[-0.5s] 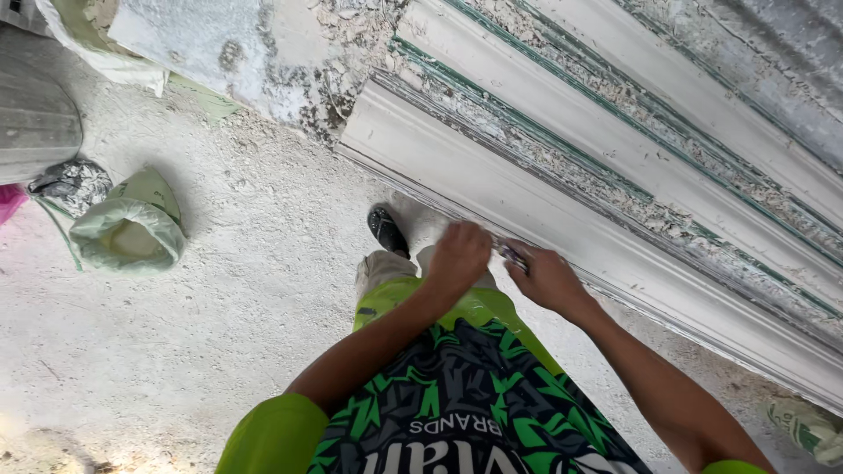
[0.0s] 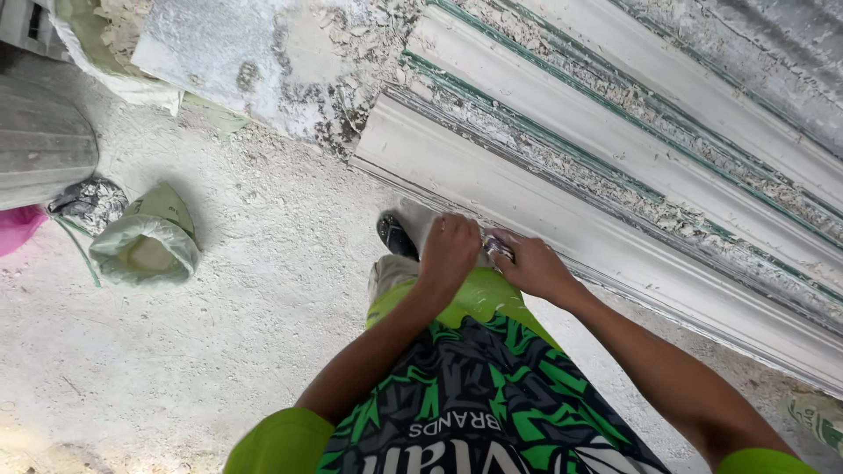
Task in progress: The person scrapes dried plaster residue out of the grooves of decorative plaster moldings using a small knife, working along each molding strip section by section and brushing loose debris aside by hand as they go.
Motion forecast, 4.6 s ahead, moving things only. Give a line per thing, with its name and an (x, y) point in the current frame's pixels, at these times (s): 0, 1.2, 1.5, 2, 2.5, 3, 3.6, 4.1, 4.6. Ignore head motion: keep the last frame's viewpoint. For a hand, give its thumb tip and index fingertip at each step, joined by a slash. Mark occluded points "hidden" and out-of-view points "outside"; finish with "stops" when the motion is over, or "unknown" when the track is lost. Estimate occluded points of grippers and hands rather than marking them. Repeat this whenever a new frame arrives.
small knife: (493, 245) (409, 200) (371, 184) (460, 215) (447, 212) (413, 190) (507, 229) (572, 263) (497, 245)
left hand: (454, 231)/(454, 221) (384, 203)/(378, 184) (361, 193)/(356, 172) (438, 239)/(425, 218) (443, 238)/(437, 212) (389, 197)/(405, 182) (480, 230)/(501, 228) (545, 259)/(559, 254) (474, 241)/(493, 239)
right hand: (479, 249)/(475, 221) (416, 220)/(407, 188) (392, 212)/(385, 183) (458, 251)/(470, 219) (509, 293)/(503, 285) (582, 285)/(617, 296) (587, 285)/(630, 306) (594, 287)/(634, 306) (602, 288)/(631, 301)

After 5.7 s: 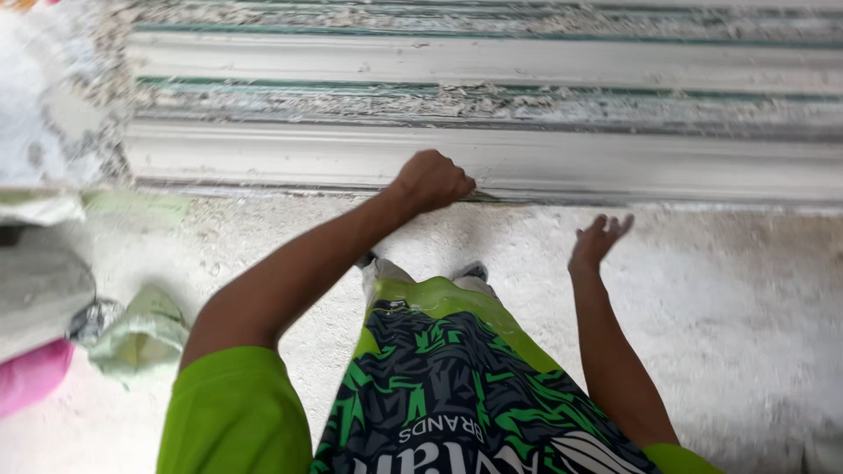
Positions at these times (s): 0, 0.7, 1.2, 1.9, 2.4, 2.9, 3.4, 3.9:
small knife: (477, 195) (492, 195) (389, 185) (358, 184) (407, 191) (530, 210) (567, 211) (545, 215)
left hand: (461, 187)/(455, 191) (470, 187)/(465, 193) (380, 191)/(383, 179) (347, 187)/(357, 176) (386, 197)/(403, 187) (504, 214)/(509, 209) (533, 221)/(535, 217) (508, 222)/(513, 217)
right hand: (607, 203)/(644, 200) (657, 187)/(692, 192) (678, 198)/(700, 198) (676, 201)/(700, 201) (673, 193)/(696, 207) (652, 214)/(690, 211) (639, 210)/(683, 209) (635, 216)/(679, 216)

